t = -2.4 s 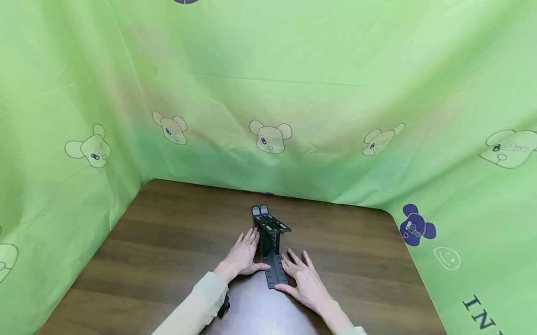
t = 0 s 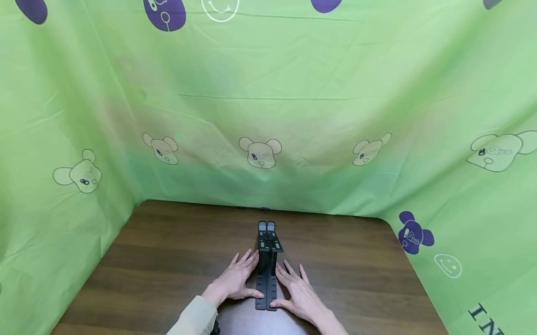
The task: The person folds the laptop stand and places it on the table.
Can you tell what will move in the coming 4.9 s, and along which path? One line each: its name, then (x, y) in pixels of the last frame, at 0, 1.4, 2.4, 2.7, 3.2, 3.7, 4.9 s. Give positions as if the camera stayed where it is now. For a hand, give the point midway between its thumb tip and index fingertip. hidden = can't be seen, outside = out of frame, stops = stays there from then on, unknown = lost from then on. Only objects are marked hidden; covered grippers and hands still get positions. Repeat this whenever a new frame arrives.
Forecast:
left hand: (276, 275) (278, 265) (275, 258) (276, 256) (277, 253) (278, 249) (277, 235)
right hand: (287, 287) (287, 268) (286, 261) (287, 259) (289, 254) (289, 252) (290, 236)

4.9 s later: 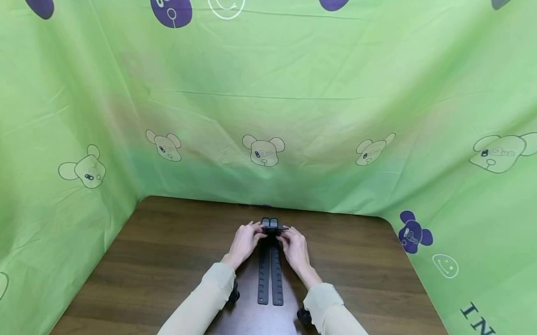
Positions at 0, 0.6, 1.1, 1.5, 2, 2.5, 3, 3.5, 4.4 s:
left hand: (278, 233) (281, 230) (275, 234) (280, 227) (285, 227) (286, 230) (282, 231) (283, 244) (280, 266)
right hand: (292, 235) (294, 232) (302, 234) (301, 226) (297, 226) (292, 231) (294, 233) (293, 245) (291, 266)

